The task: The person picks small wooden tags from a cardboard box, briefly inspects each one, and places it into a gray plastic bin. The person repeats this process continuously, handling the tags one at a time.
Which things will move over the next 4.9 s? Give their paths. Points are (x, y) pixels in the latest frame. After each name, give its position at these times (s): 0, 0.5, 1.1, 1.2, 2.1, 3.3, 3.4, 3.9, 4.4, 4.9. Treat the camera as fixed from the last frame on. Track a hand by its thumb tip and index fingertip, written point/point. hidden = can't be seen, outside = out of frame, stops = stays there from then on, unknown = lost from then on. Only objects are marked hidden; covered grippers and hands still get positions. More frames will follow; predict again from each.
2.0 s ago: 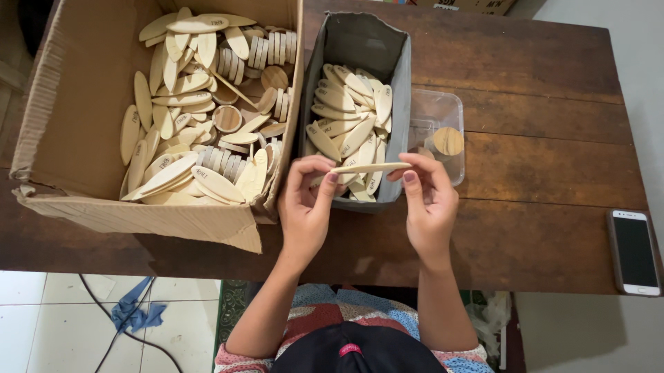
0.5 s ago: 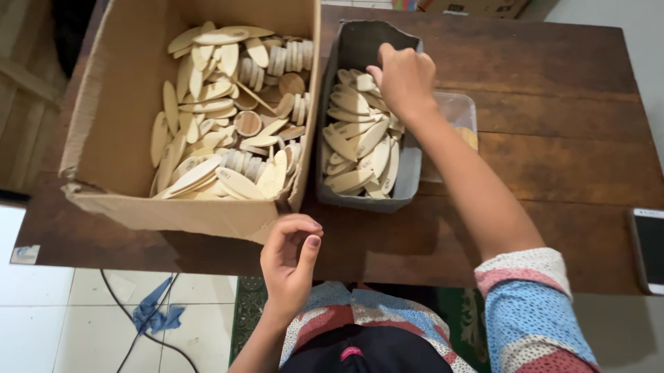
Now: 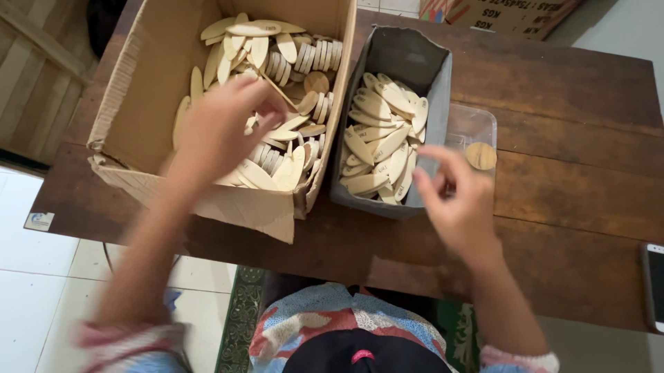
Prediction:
oval wooden tag: hidden hidden hidden hidden (283, 60) (418, 148) (415, 149) (415, 154) (419, 154) (416, 148)
left hand: (284, 119)/(281, 116) (248, 130)/(232, 127) (243, 132)/(246, 134) (240, 126)/(245, 130) (279, 38)/(272, 32) (387, 152)/(382, 139) (387, 154)/(382, 143) (385, 157)/(381, 148) (385, 159)/(381, 148) (383, 152)/(379, 146)
right hand: (417, 171)/(418, 155) (429, 238)/(428, 222) (394, 252)/(389, 242) (390, 256)/(383, 246) (394, 260)/(386, 256) (432, 158)/(446, 137) (429, 157)/(441, 138) stops

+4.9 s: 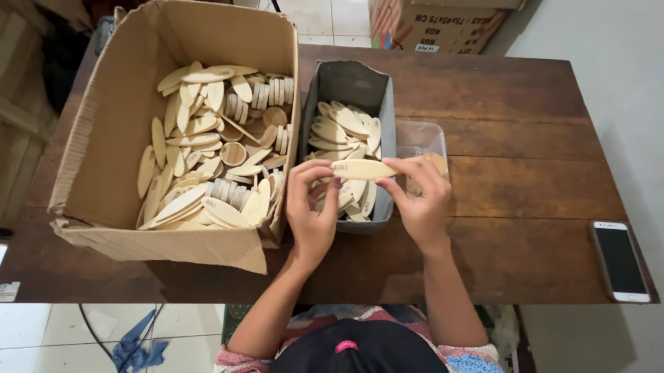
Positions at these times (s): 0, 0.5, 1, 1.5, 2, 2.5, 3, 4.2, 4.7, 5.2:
oval wooden tag: (363, 169) (365, 169) (363, 170) (365, 168) (365, 167) (365, 174) (378, 170) (373, 175) (374, 180) (381, 161)
left hand: (335, 177)/(329, 171) (338, 178)/(328, 172) (335, 179)/(325, 173) (339, 179)/(332, 172) (337, 178)/(332, 171) (336, 180)/(332, 175) (345, 168)/(344, 163) (342, 182)/(340, 169) (346, 181)/(344, 178) (348, 206)/(333, 193)
right hand: (374, 177)/(384, 161) (379, 177)/(385, 158) (379, 176)/(385, 159) (382, 172)/(388, 157) (381, 172)/(387, 158) (388, 169)/(385, 167) (405, 170)/(403, 161) (399, 177)/(398, 167) (407, 176)/(402, 167) (395, 170)/(407, 162)

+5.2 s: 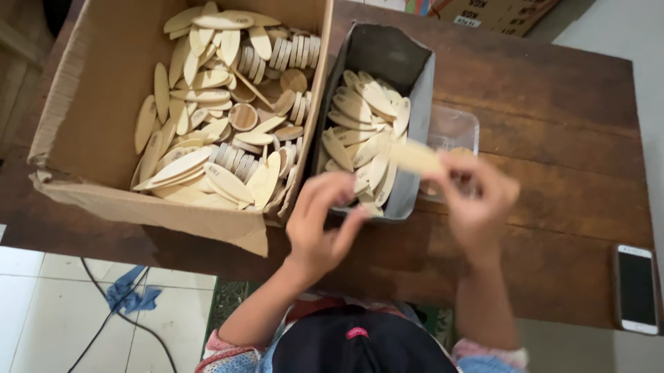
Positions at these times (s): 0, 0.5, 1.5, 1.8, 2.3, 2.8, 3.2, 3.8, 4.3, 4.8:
oval wooden tag: hidden hidden hidden hidden (347, 173) (395, 163) (386, 177) stops
left hand: (368, 205)/(353, 187) (271, 296)/(276, 283) (221, 126)/(222, 125) (253, 110)/(246, 108) (336, 198)/(313, 194) (383, 204)/(371, 184) (359, 190)/(355, 167) (353, 187)/(351, 171) (346, 182)/(349, 174) (350, 181)/(347, 173)
right hand: (425, 168)/(440, 162) (360, 136)/(374, 118) (383, 220)/(378, 201) (394, 216)/(390, 201) (393, 210)/(390, 195) (417, 172)/(409, 158) (415, 184)/(413, 169) (421, 190)/(425, 177) (425, 184)/(424, 179) (426, 185)/(424, 185)

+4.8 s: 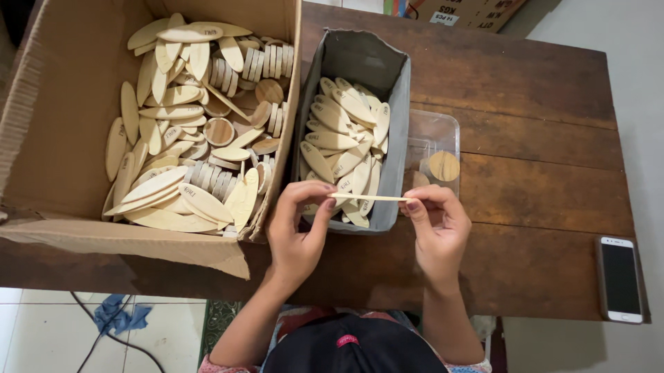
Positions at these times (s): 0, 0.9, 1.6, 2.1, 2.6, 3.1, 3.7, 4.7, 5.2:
oval wooden tag: (368, 197) (366, 180) (367, 178) (368, 181) (363, 196) (337, 120) stops
oval wooden tag: hidden hidden hidden hidden hidden hidden hidden (207, 115) (375, 206)
left hand: (332, 198)/(328, 190) (325, 191)/(327, 172) (325, 189)/(328, 174) (328, 191)/(330, 175) (327, 196)/(327, 182) (258, 290)/(260, 289) (174, 111)/(181, 109) (182, 122)/(185, 104) (337, 220)/(335, 202)
right hand: (410, 196)/(408, 196) (409, 179)/(409, 175) (407, 182)/(406, 177) (413, 180)/(407, 175) (388, 206)/(400, 202) (358, 128)/(369, 129) (348, 203)/(348, 187) (375, 223)/(372, 214) (409, 212)/(421, 190)

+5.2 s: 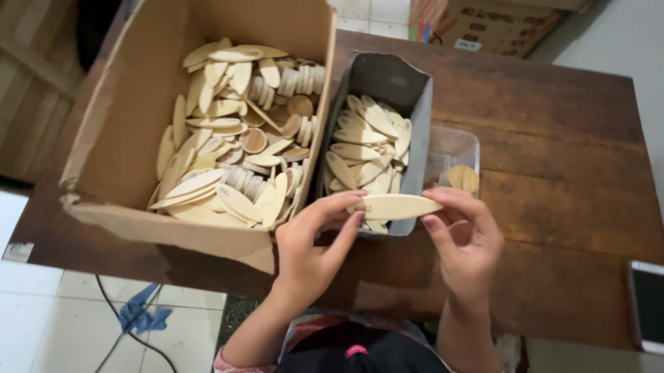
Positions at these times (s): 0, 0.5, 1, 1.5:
oval wooden tag: (396, 206) (384, 187) (381, 188) (389, 191)
left hand: (360, 216)/(360, 198) (355, 195)/(358, 170) (354, 195)/(353, 176) (351, 193)/(356, 188)
right hand: (428, 215)/(440, 194) (416, 195)/(419, 188) (412, 196)/(415, 189) (425, 192)/(425, 188)

